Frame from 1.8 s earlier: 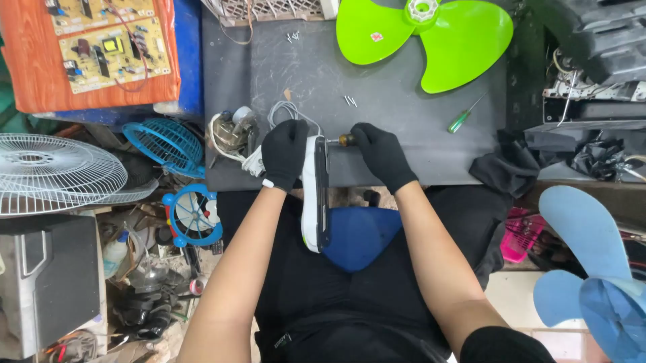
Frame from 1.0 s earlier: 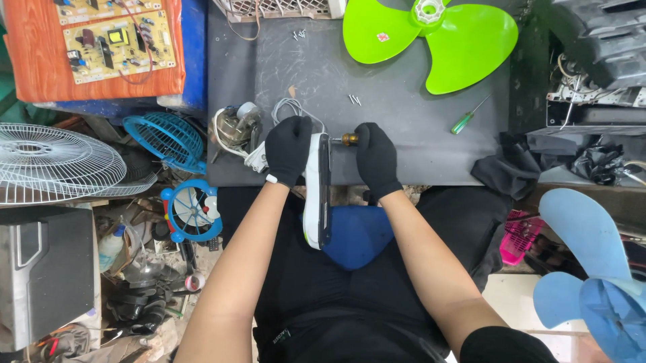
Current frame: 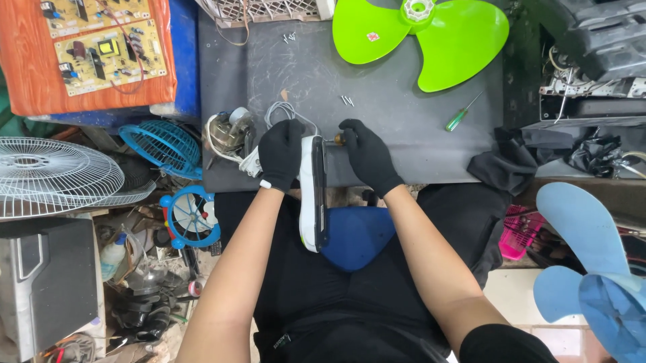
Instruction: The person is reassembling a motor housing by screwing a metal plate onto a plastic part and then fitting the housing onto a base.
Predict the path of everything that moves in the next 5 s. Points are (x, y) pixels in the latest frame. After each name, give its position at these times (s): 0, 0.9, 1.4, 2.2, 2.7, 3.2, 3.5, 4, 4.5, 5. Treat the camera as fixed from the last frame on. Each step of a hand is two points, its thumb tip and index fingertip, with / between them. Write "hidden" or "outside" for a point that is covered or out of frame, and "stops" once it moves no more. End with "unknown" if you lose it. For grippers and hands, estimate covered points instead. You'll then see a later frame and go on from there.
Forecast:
right hand: (347, 126)/(342, 123) (355, 123)/(350, 128) (349, 122)/(345, 127) (354, 124)/(345, 126) (354, 123)/(346, 120) (341, 125)/(350, 130) (343, 128)/(341, 131) (343, 131)/(342, 130) (348, 133)/(347, 137) (353, 131)/(356, 130)

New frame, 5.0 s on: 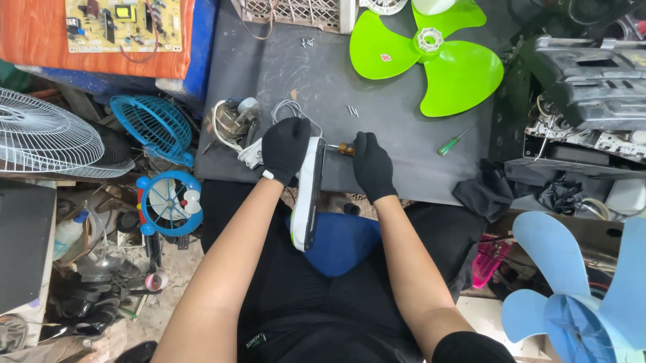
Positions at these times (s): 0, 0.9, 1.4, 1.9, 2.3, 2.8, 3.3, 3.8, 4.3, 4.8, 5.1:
right hand: (358, 138)/(359, 139) (364, 136)/(354, 140) (361, 135)/(353, 138) (361, 133)/(356, 137) (359, 137)/(356, 133) (364, 136)/(351, 132) (364, 129)/(353, 126) (363, 126)/(351, 125) (362, 131)/(349, 135) (357, 134)/(356, 128) (354, 147)/(359, 134)

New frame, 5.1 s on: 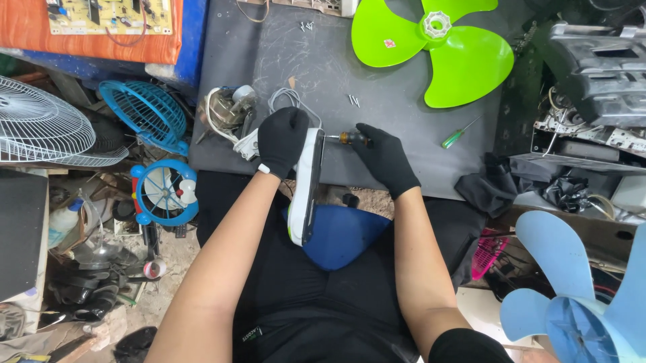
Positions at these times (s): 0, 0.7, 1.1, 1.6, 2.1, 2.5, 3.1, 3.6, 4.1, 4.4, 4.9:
right hand: (354, 139)/(359, 126) (356, 142)/(358, 130) (357, 139)/(366, 128) (357, 138)/(368, 127) (355, 144)/(364, 128) (358, 134)/(360, 133) (358, 134)/(362, 131) (359, 128)/(362, 126) (362, 128)/(360, 125) (366, 122)/(363, 129) (363, 122)/(357, 132)

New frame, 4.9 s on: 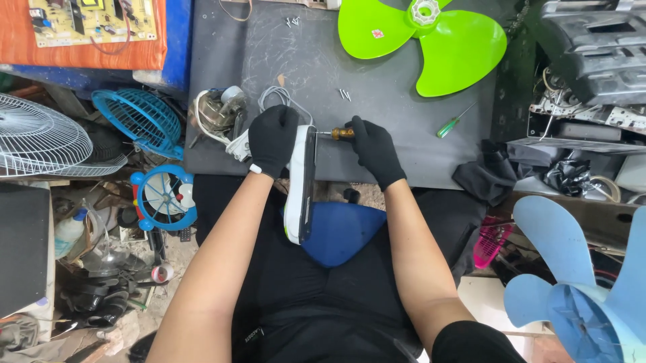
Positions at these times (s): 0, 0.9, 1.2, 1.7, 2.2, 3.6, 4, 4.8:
right hand: (354, 116)/(349, 126) (346, 121)/(349, 126) (352, 112)/(347, 128) (353, 115)/(343, 126) (348, 114)/(346, 118) (348, 124)/(341, 117) (354, 118)/(355, 113) (355, 115)/(344, 114)

